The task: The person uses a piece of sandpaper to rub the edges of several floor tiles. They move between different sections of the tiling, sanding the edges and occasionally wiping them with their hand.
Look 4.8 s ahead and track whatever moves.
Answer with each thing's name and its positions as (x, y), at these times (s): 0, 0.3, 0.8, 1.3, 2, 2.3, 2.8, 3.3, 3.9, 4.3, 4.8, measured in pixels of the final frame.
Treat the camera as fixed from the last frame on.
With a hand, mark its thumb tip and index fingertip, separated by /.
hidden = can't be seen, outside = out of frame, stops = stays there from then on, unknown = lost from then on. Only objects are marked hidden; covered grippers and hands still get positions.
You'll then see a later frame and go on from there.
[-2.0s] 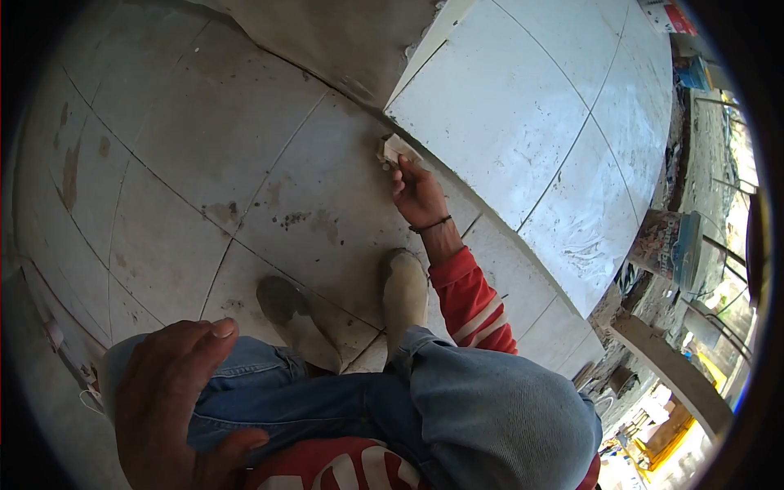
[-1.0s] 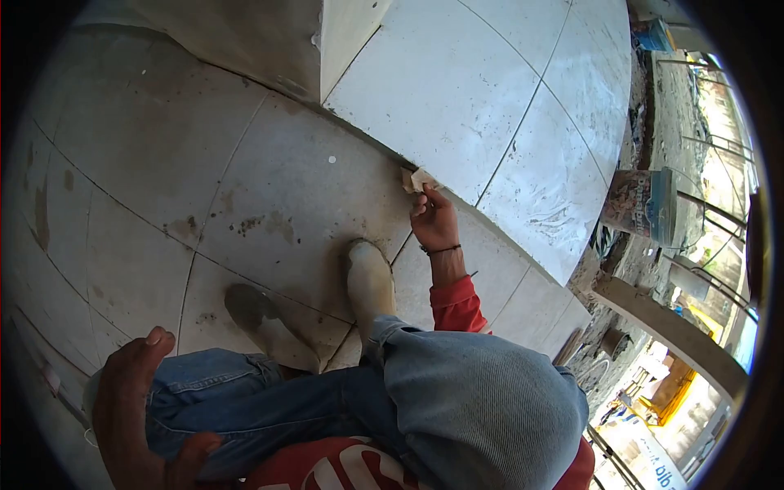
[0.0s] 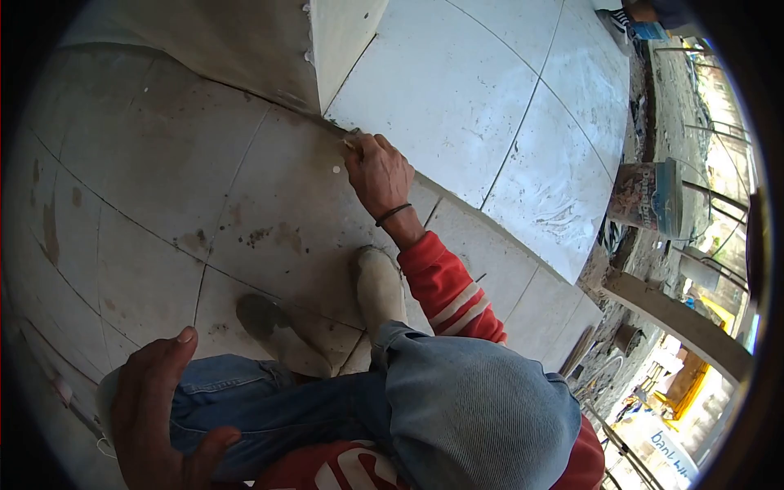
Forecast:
folded beige sandpaper: (353, 140) (512, 242) (477, 232) (375, 178) (331, 195) (329, 193) (327, 180) (319, 182) (318, 193) stops
left hand: (233, 425)/(191, 339) (221, 432)/(176, 346) (214, 409)/(184, 328) (369, 219)/(368, 180) (320, 189)/(333, 186) (318, 182)/(331, 179) (310, 172)/(317, 165) (318, 176)/(313, 168) (311, 169)/(317, 168) (322, 187)/(323, 189) (320, 184)/(314, 189)
right hand: (370, 155)/(373, 151) (515, 242)/(515, 245) (489, 235)/(479, 237) (396, 195)/(398, 193) (352, 221)/(361, 208) (366, 213)/(370, 199) (362, 202)/(367, 193) (345, 201)/(351, 195) (349, 203)/(347, 204) (341, 210)/(345, 198) (346, 211)/(345, 203)

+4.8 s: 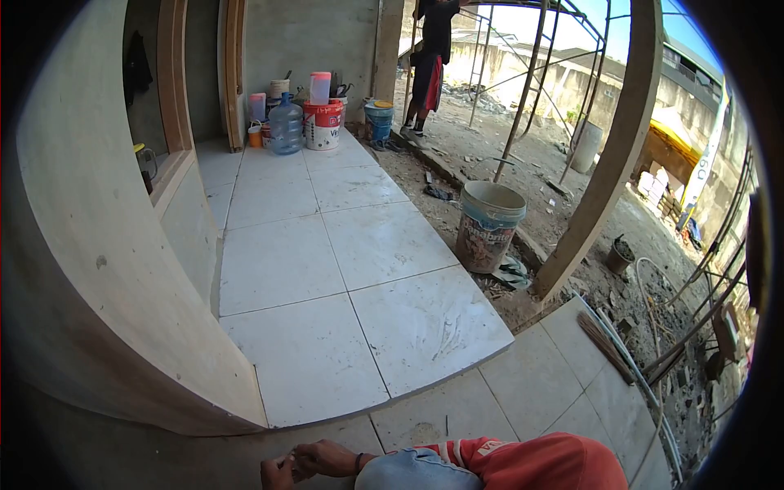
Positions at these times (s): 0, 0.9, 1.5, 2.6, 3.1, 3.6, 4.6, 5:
folded beige sandpaper: (292, 462) (480, 395) (427, 392) hidden hidden hidden (418, 401) (482, 360)
left hand: (290, 458)/(292, 462) (297, 484)/(288, 471) (295, 486)/(288, 475) unknown
right hand: (301, 459)/(301, 457) (486, 391)/(486, 395) (436, 387)/(434, 391) unknown

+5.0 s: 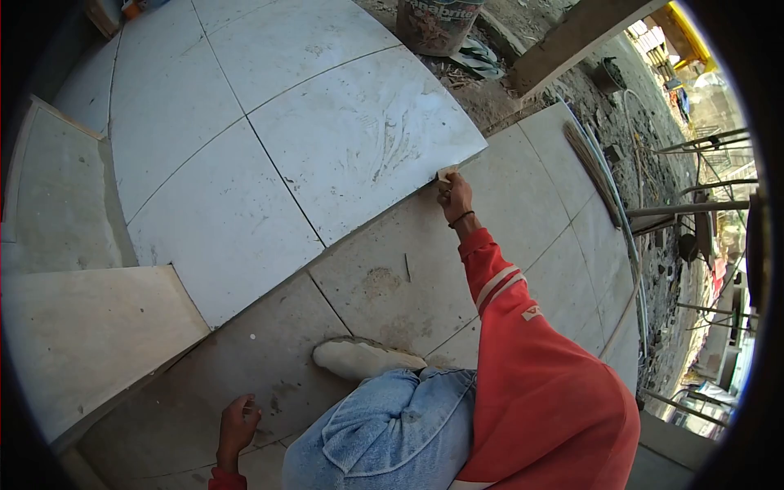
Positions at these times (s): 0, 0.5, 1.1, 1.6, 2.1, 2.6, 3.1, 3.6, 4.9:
folded beige sandpaper: (445, 176) (468, 171) (293, 350) (254, 383) (456, 206) (393, 219) (357, 240) (338, 257) (273, 297)
left hand: (258, 412)/(251, 397) (254, 417)/(246, 403) (255, 398)/(253, 387) (249, 378)/(253, 370) (270, 406)/(264, 395) (268, 413)/(262, 402) (264, 412)/(258, 398) (259, 414)/(251, 399) (253, 411)/(245, 395)
right hand: (445, 177)/(444, 179) (471, 169)/(470, 174) (296, 345)/(303, 341) (264, 382)/(264, 374) (460, 201)/(459, 205) (404, 211)/(402, 217) (373, 226)/(370, 230) (351, 243)/(348, 248) (281, 292)/(291, 290)

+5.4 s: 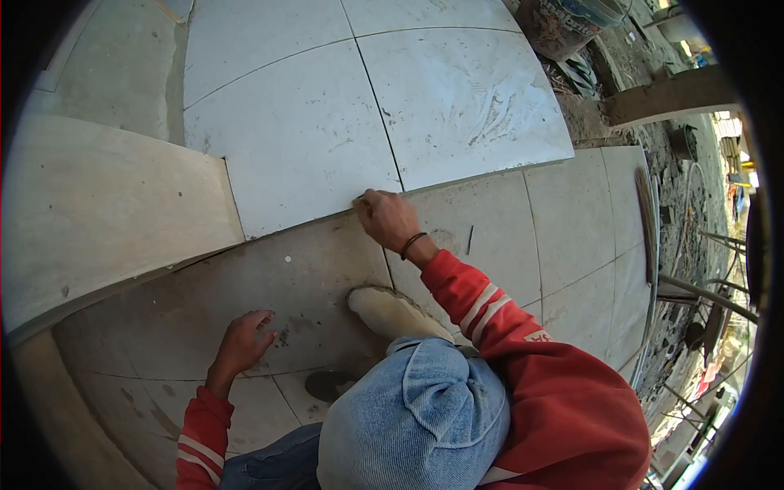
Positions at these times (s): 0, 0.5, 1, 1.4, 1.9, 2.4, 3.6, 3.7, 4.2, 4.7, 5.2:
folded beige sandpaper: (359, 202) (520, 189) (431, 211) (361, 237) (374, 210) (560, 168) (491, 180) (447, 200) (381, 240) (611, 208) (531, 179)
left hand: (272, 334)/(270, 316) (265, 347)/(260, 328) (267, 349)/(263, 332) unknown
right hand: (371, 201)/(380, 203) (525, 184)/(522, 184) (441, 207)/(436, 209) (373, 230)/(370, 231) (385, 206)/(382, 206) (568, 165)/(564, 166) (499, 177)/(493, 179) (467, 192)/(462, 194) (392, 233)/(386, 243) (621, 208)/(613, 208) (536, 183)/(531, 184)

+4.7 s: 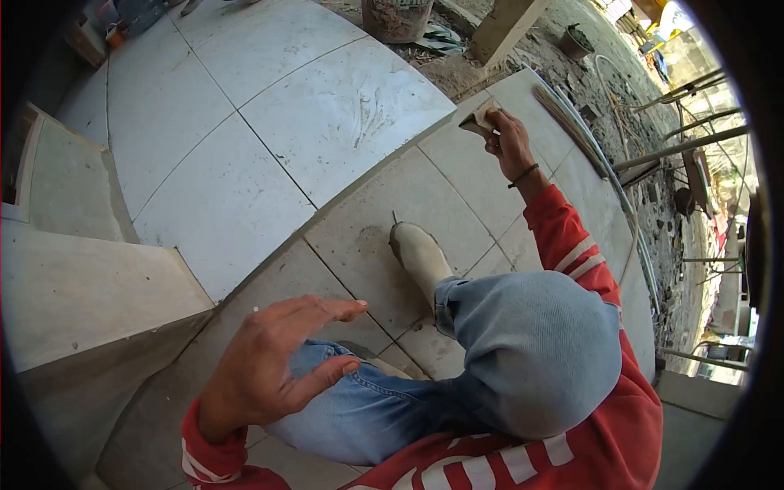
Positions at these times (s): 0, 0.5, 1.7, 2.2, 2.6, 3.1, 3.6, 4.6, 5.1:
folded beige sandpaper: (479, 119) (422, 146) (387, 165) (381, 171) (414, 142) (447, 120) (438, 127) (452, 130) (433, 138)
left hand: (358, 367)/(350, 302) (318, 307)/(276, 263) (274, 225)/(261, 207) (235, 264)/(217, 247) (236, 295)/(221, 280) (245, 283)/(230, 268) (255, 269)/(239, 255) (260, 269)/(241, 256) (257, 281)/(237, 264)
right hand: (488, 113)/(482, 118) (428, 147)/(424, 150) (400, 155)/(398, 164) (394, 160)/(393, 168) (422, 138)/(418, 147) (451, 119)/(446, 127) (443, 124)/(438, 133) (452, 131)/(448, 135) (431, 137)/(425, 144)

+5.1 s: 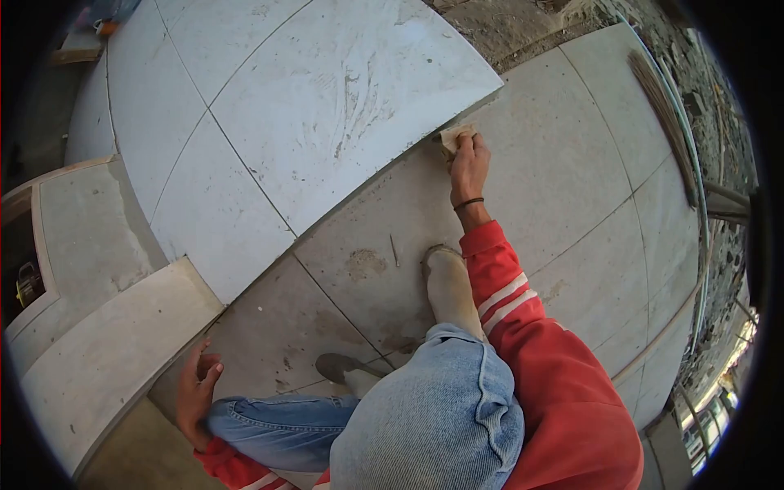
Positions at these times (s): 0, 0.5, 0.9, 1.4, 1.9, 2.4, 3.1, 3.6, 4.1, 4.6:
folded beige sandpaper: (454, 138) (479, 119) (396, 180) (420, 149) (442, 133) (459, 127) (496, 95) (477, 113) (497, 109) (456, 141)
left hand: (219, 366)/(206, 340) (219, 372)/(207, 346) (219, 358)/(208, 330) (221, 353)/(210, 327) (223, 357)/(212, 331) (224, 353)/(213, 327) (225, 352)/(214, 326) (222, 351)/(213, 323) (222, 353)/(212, 326) (220, 365)/(208, 338)
right hand: (452, 138)/(442, 146) (485, 117)/(475, 124) (414, 169)/(414, 179) (441, 139)/(440, 148) (462, 122)/(460, 132) (477, 120)/(475, 129) (506, 95)/(498, 105) (494, 107)/(488, 118) (502, 109)/(492, 117) (464, 136)/(456, 147)

